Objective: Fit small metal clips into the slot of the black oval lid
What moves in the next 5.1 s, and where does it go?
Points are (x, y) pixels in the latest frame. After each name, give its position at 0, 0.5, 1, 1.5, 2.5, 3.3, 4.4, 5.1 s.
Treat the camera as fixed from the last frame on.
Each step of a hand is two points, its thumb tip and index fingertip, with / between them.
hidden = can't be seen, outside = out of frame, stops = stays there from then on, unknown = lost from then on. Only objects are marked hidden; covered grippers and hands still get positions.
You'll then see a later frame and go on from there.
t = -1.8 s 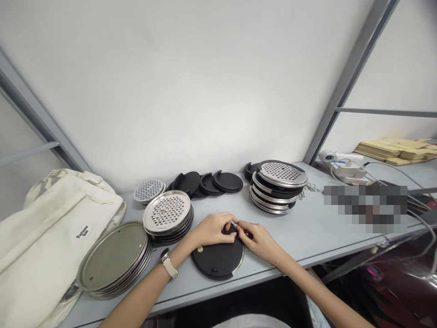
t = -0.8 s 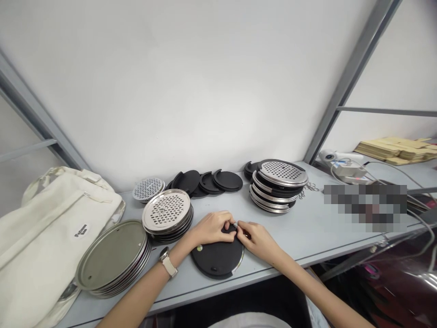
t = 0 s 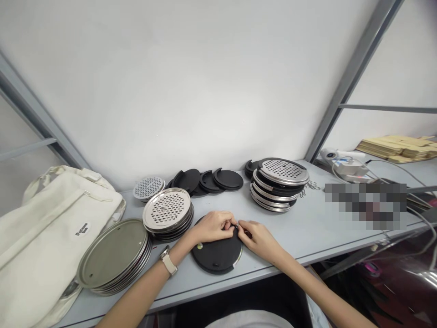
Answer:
left hand: (232, 231)/(235, 228) (232, 226)/(229, 221) (237, 238)/(235, 236) (235, 231)/(231, 231) (235, 229)/(233, 228) (233, 225)/(228, 225) (236, 230)/(231, 230) (236, 230)/(232, 229)

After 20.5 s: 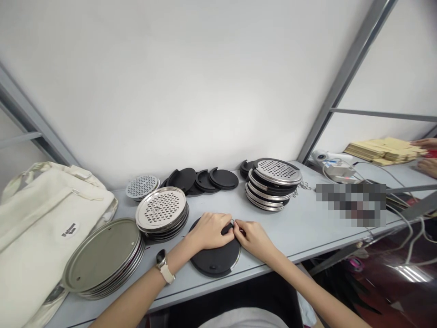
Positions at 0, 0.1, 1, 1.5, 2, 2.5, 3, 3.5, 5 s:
small metal clip: (233, 222) (233, 222) (233, 221) (233, 221) (233, 222) (234, 222) (241, 215) (233, 222) (235, 223)
left hand: (230, 230)/(227, 229) (230, 230)/(227, 229) (230, 229)/(226, 228) (229, 229)/(227, 228) (230, 230)/(226, 228) (231, 230)/(226, 229) (230, 229)/(226, 229) (231, 229)/(228, 229) (258, 204)/(256, 225)
right hand: (235, 225)/(237, 236) (235, 225)/(237, 236) (235, 225)/(237, 236) (234, 223)/(235, 232) (235, 225)/(237, 235) (235, 225)/(239, 237) (241, 214)/(252, 225) (236, 223)/(235, 234) (235, 225)/(235, 233)

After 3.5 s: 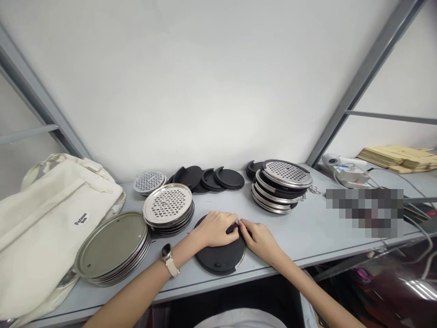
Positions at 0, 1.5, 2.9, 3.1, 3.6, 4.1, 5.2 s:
left hand: (236, 229)/(233, 228) (264, 205)/(261, 226) (261, 203)/(254, 222) (256, 197)/(252, 213) (233, 233)/(226, 228) (235, 232)/(227, 230) (236, 226)/(238, 217)

